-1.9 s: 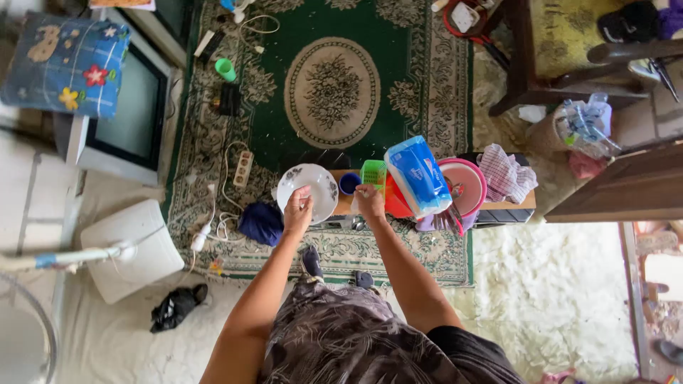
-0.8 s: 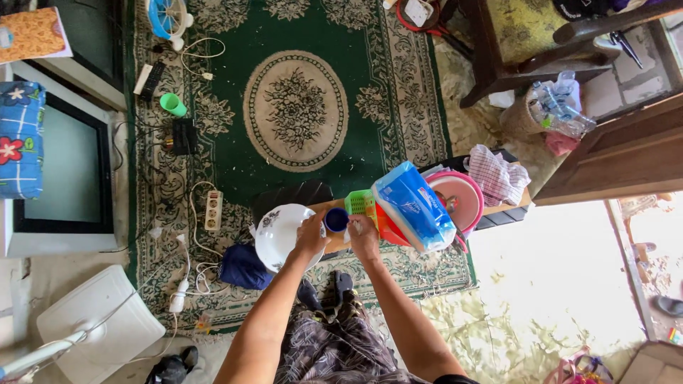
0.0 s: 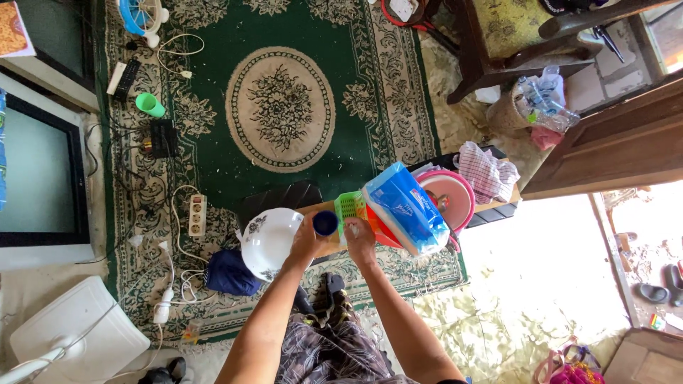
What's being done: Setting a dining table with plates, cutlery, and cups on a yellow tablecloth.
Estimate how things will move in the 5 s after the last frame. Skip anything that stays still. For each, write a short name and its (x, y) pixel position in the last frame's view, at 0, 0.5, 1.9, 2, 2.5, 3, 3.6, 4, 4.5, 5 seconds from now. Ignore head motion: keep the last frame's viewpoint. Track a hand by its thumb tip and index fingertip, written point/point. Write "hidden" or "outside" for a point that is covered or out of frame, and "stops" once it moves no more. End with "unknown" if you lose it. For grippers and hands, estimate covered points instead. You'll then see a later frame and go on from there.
blue plastic cup: (326, 223) (316, 221) (273, 260) (279, 262) (271, 268) (269, 271) (275, 274) (273, 284) (275, 308) (272, 317)
blue plastic cup: hidden hidden (298, 268) (300, 272) (286, 276) (279, 276) (283, 278) (284, 292) (290, 327) (289, 338)
blue plastic cup: hidden hidden (342, 243) (338, 246) (321, 243) (308, 256) (312, 258) hidden hidden hidden
left hand: (330, 231)/(315, 210) (329, 237)/(304, 215) (285, 279)/(256, 261) (293, 282)/(264, 263) (286, 282)/(256, 268) (284, 280)/(257, 268) (290, 284)/(263, 271) (287, 298)/(258, 281) (284, 328)/(266, 303) (277, 338)/(264, 310)
right hand: (345, 227)/(348, 221) (351, 232)/(350, 224) (330, 300)/(372, 258) (325, 305)/(364, 261) (320, 283)/(327, 274) (312, 268)/(315, 268) (319, 268)/(321, 260) (302, 308)/(303, 280) (281, 355)/(291, 312) (277, 366)/(289, 322)

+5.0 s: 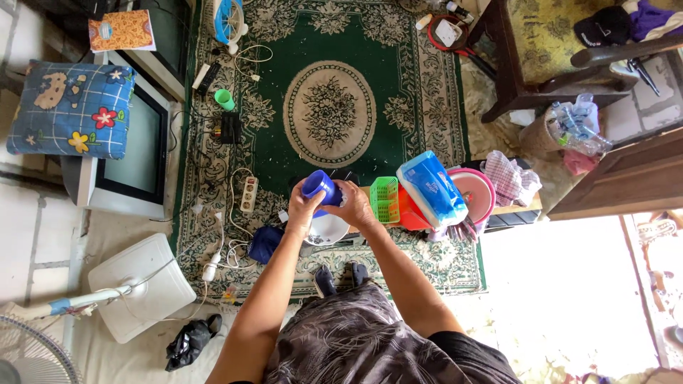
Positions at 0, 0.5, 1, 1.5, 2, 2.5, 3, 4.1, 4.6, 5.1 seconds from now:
blue plastic cup: (317, 187) (318, 178) (343, 196) (351, 220) (330, 242) (321, 213) (321, 212) (316, 220) (329, 250) (373, 295)
blue plastic cup: (331, 194) (332, 187) (355, 201) (372, 220) (360, 223) (346, 213) (351, 216) (341, 228) (353, 235) (366, 243)
left hand: (322, 192)/(312, 179) (322, 184)/(312, 169) (356, 201)/(340, 180) (361, 224)/(339, 207) (344, 240)/(316, 233) (334, 215)/(312, 207) (337, 215)/(314, 204) (331, 221)/(312, 211) (340, 253)/(318, 237) (385, 317)/(351, 299)
right hand: (322, 209)/(331, 180) (325, 203)/(336, 172) (353, 225)/(359, 190) (378, 247)/(381, 209) (365, 245)/(374, 216) (341, 225)/(358, 204) (340, 220)/(364, 211) (344, 216)/(344, 215) (346, 236)/(340, 236) (382, 275)/(371, 272)

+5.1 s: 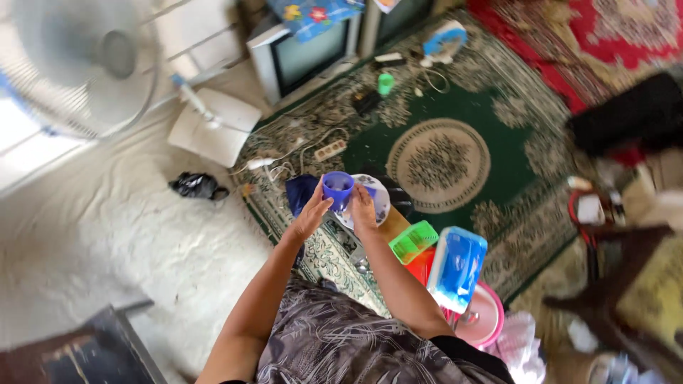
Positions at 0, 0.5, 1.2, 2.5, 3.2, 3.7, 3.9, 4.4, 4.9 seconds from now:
blue plastic cup: (337, 189) (289, 223) (150, 334) outside outside outside outside outside outside
left hand: (332, 199)/(325, 174) (288, 238)/(276, 212) (156, 351)/(132, 333) outside outside outside outside outside outside
right hand: (355, 187)/(349, 183) (308, 210)/(299, 210) (162, 312)/(156, 315) outside outside outside outside outside outside

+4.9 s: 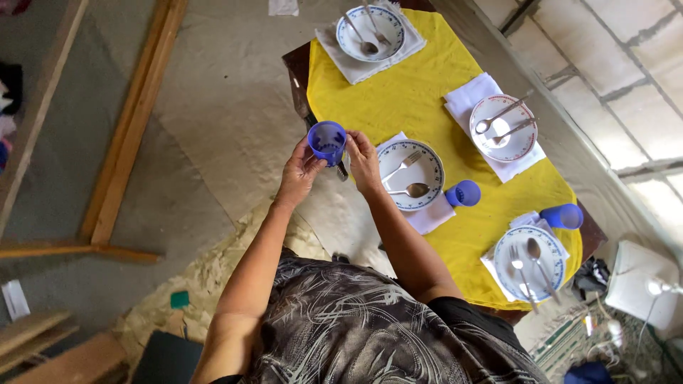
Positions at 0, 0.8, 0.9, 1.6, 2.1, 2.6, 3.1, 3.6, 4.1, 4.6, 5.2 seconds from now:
blue plastic cup: (327, 142) (351, 103) (356, 104) (390, 89) (384, 65) (373, 59) (364, 62) (366, 74) stops
crumpled white tissue: (348, 162) (361, 147) (363, 147) (380, 138) (370, 125) (350, 123) (341, 123) (342, 126) (362, 141) (379, 191) (416, 279)
left hand: (325, 161)/(315, 134) (343, 132)/(346, 105) (346, 132)/(350, 106) (365, 123)/(371, 96) (357, 104)/(370, 82) (345, 97)/(366, 80) (339, 98)/(361, 83) (336, 94)/(361, 77) (357, 80)/(371, 67) (390, 138)/(406, 133) (416, 231)/(432, 229)
right hand: (347, 136)/(341, 133) (369, 127)/(367, 121) (372, 129)/(370, 121) (389, 124)/(388, 114) (380, 115)/(381, 105) (362, 114)/(367, 104) (352, 117)/(358, 107) (354, 122)/(362, 113) (381, 140)/(383, 138) (389, 191)/(402, 192) (416, 276)/(418, 276)

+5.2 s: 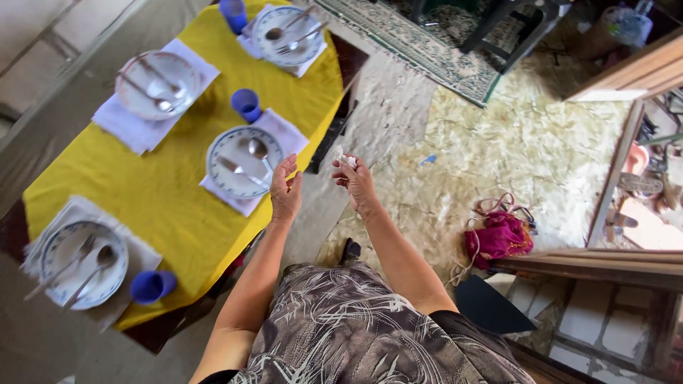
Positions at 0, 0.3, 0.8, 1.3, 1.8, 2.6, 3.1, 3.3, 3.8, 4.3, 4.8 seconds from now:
crumpled white tissue: (346, 159) (380, 152) (422, 155) (428, 133) (426, 108) (448, 46) (439, 26) (437, 18) (434, 4) outside (413, 9)
left hand: (299, 173)/(293, 157) (336, 163)/(332, 147) (377, 152)/(374, 138) (394, 121)/(391, 112) (388, 94)/(386, 84) (411, 35)/(408, 25) (404, 13)/(401, 3) (404, 2)/outside outside outside outside
right hand: (343, 161)/(343, 156) (378, 152)/(375, 151) (419, 150)/(414, 150) (429, 132)/(429, 122) (428, 103)/(426, 100) (453, 39)/(450, 37) (443, 20)/(439, 19) (441, 10)/(438, 10) outside outside (419, 0)/outside

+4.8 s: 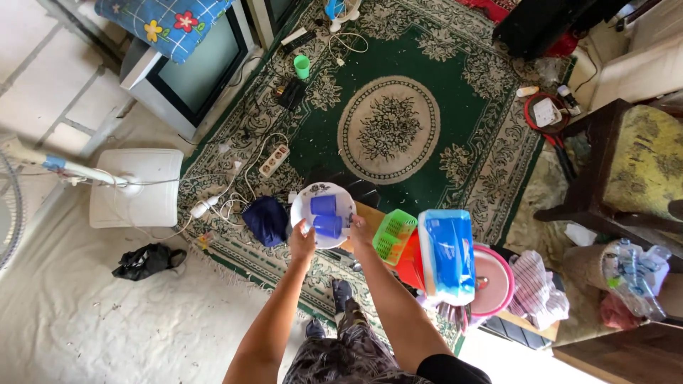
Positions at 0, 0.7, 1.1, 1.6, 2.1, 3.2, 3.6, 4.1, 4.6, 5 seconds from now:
blue plastic cup: (328, 226) (327, 225) (322, 242) (313, 369) outside outside outside outside outside outside
crumpled white tissue: (348, 229) hidden hidden hidden (311, 366) outside outside outside outside outside
left hand: (313, 227)/(304, 218) (321, 229)/(310, 223) (318, 235)/(312, 226) (301, 276)/(304, 263) (259, 364)/(261, 332) outside outside outside outside outside
right hand: (352, 221)/(351, 215) (340, 228)/(338, 217) (337, 231)/(333, 228) (334, 269)/(329, 263) (297, 353)/(287, 341) outside outside outside outside outside

